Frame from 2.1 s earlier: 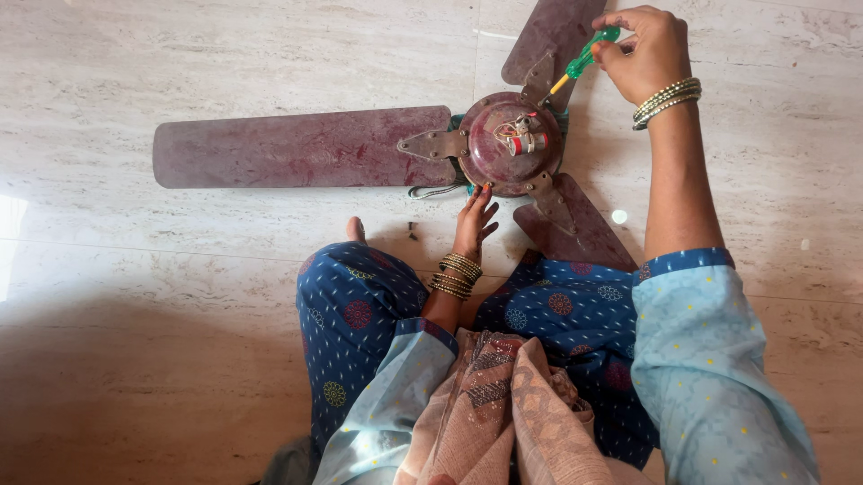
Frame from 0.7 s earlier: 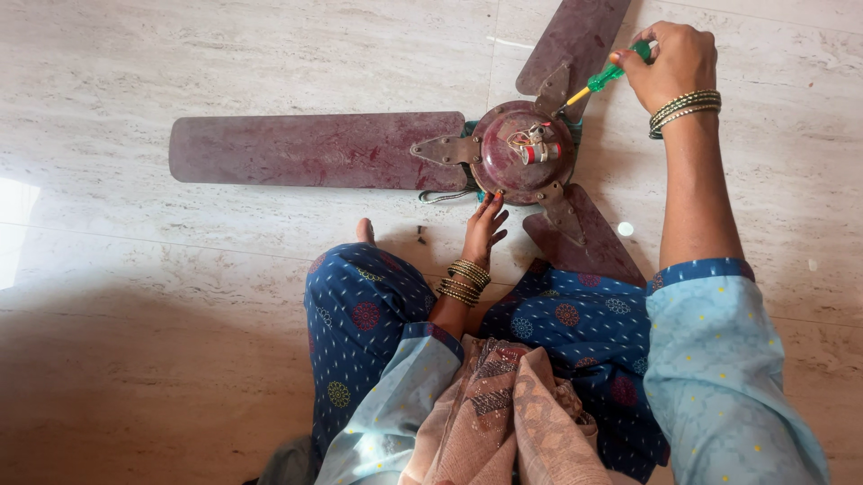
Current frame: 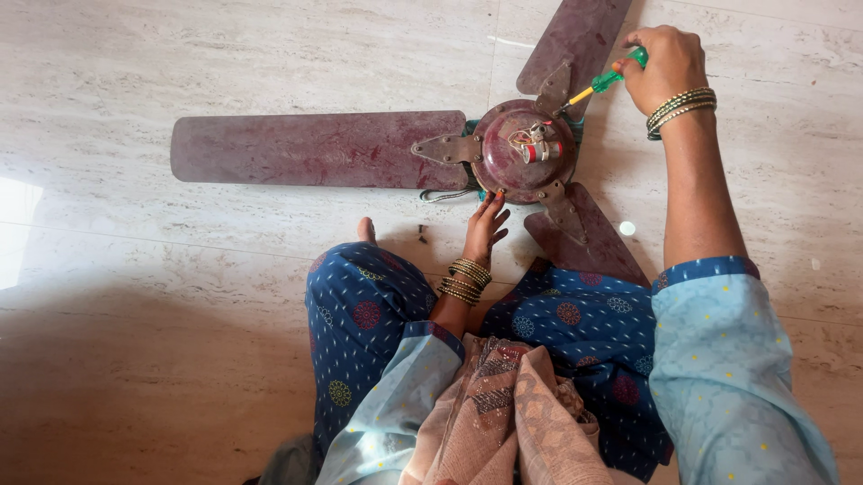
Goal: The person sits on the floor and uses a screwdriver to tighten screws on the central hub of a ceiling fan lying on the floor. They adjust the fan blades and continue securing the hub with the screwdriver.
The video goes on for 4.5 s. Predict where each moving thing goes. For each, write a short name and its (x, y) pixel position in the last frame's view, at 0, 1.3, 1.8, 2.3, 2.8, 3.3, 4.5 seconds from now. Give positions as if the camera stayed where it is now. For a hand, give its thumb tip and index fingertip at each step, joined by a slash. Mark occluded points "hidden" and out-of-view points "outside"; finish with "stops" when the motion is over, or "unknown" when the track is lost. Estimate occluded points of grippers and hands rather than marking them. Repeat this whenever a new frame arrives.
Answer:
green-handled screwdriver: (603, 81) (606, 89) (604, 85) (600, 84) (610, 109) stops
right hand: (618, 60)/(627, 43) (615, 65)/(634, 69) (611, 72)/(625, 68) (599, 86)/(611, 72) (617, 103)/(631, 112) (598, 116)/(609, 107) (596, 108)/(606, 119)

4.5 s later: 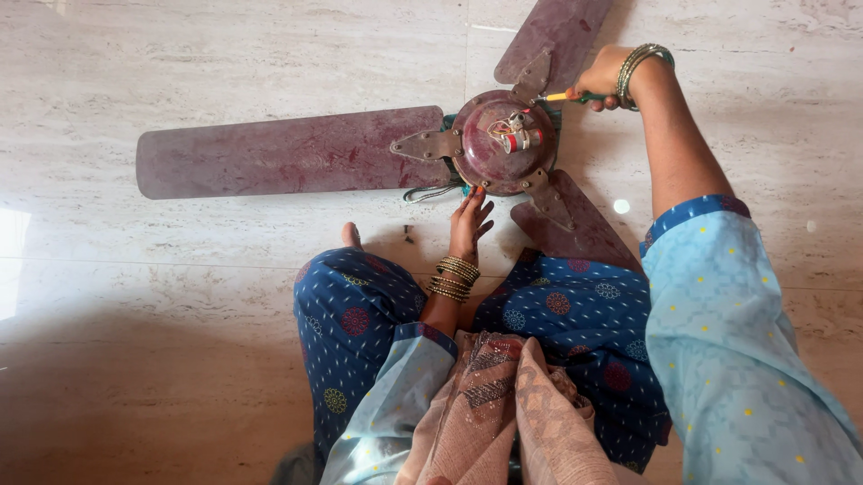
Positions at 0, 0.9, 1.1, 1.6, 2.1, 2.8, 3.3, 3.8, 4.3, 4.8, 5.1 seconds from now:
green-handled screwdriver: (580, 97) (482, 225) (459, 236) (456, 248) (460, 248) (471, 231) (507, 207) (585, 85) (577, 71) (562, 81) (558, 83)
left hand: (476, 196)/(475, 186) (464, 210)/(475, 204) (439, 214)/(448, 211) (447, 226)/(456, 224) (451, 226)/(461, 225) (446, 212)/(458, 209) (458, 212)/(475, 209) (465, 210)/(460, 204) (474, 211)/(462, 203) stops
right hand: (573, 96)/(583, 106) (488, 246)/(495, 224) (504, 224)/(509, 208) (529, 114)/(525, 106) (516, 107)/(517, 106) (486, 254)/(490, 219) (527, 208)/(528, 198) (601, 73)/(619, 67) (593, 74)/(640, 35) (575, 79)/(597, 44) (570, 78)/(588, 47)

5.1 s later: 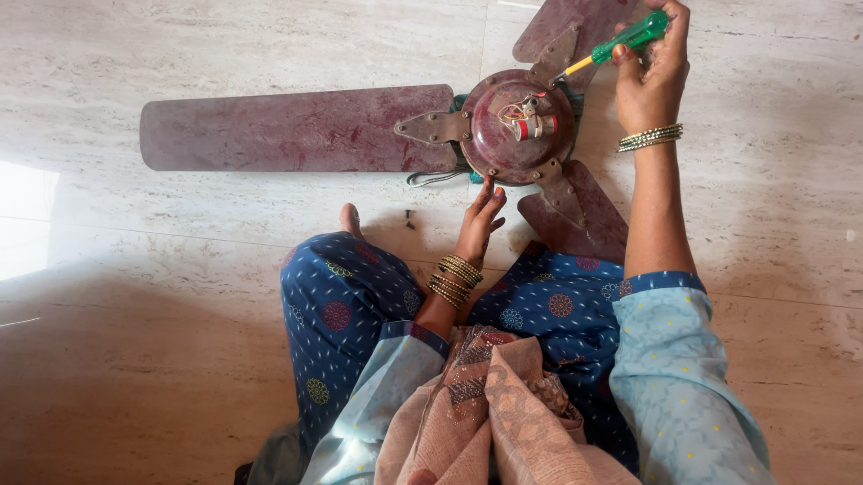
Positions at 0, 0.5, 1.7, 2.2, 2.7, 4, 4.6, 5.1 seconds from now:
green-handled screwdriver: (607, 51) (608, 52) (604, 48) (576, 33) (597, 31) (609, 37) (601, 39) (597, 39)
right hand: (621, 47)/(648, 11) (623, 48)/(648, 11) (620, 43)/(633, 7) (577, 21)/outside (592, 12)/outside (605, 11)/(640, 2) (611, 24)/(618, 1) outside/(623, 7)

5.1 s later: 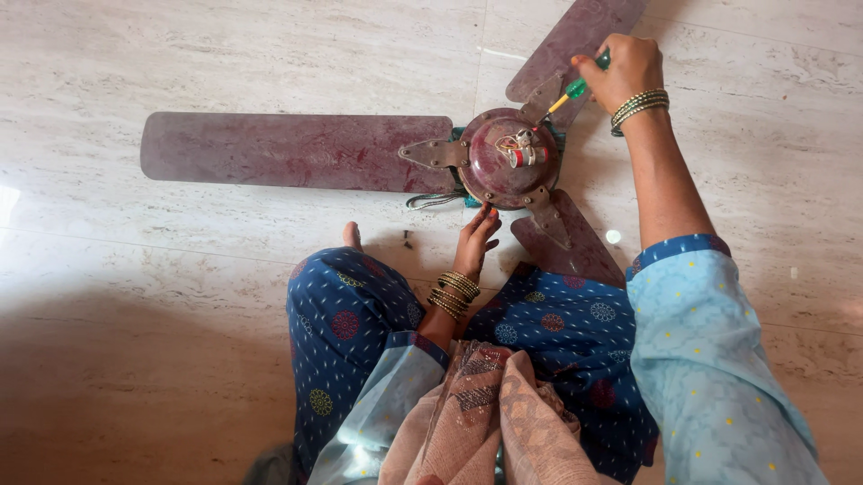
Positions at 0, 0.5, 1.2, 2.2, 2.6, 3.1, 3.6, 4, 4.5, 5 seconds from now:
green-handled screwdriver: (576, 89) (597, 102) (494, 226) (473, 246) (577, 221) (609, 224) (615, 213) (579, 216) (581, 220) (484, 235)
left hand: (491, 213)/(487, 203) (490, 212)/(485, 205) (460, 209)/(485, 207) (460, 226)/(474, 227) (401, 179)/(400, 171) (479, 272)/(460, 265) (493, 288)/(474, 291) (518, 270)/(499, 238) (518, 265)/(498, 236) (474, 249)/(468, 237)
right hand: (574, 58)/(597, 65) (624, 62)/(643, 96) (512, 250)/(510, 238) (493, 270)/(494, 258) (610, 229)/(610, 225) (651, 221)/(658, 214) (640, 216)/(658, 208) (595, 217)/(615, 206) (606, 218)/(627, 205) (521, 223)/(512, 213)

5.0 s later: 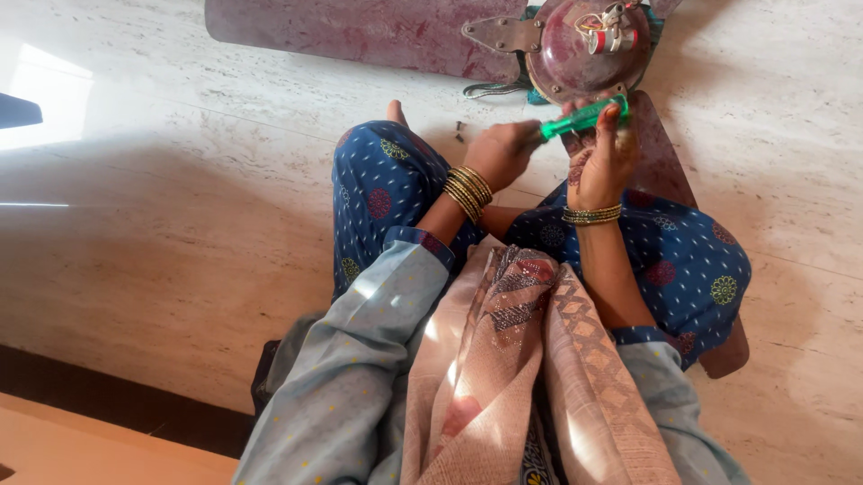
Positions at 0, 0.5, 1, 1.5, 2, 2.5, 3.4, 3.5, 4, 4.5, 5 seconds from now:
green-handled screwdriver: (560, 125) (442, 75) (456, 67) (457, 65) (481, 58) (565, 101) stops
small dark screw: (460, 125) hidden hidden hidden (615, 76) (628, 87) (616, 84) stops
left hand: (542, 143)/(537, 128) (466, 86)/(473, 86) (466, 76)/(485, 82) (464, 74)/(481, 86) (487, 69)/(502, 83) (560, 121)/(551, 135) stops
right hand: (612, 113)/(602, 100) (468, 138)/(475, 125) (462, 137)/(467, 131) (467, 145)/(471, 133) (621, 77)/(621, 71) (632, 95)/(628, 87) (621, 91)/(619, 83) stops

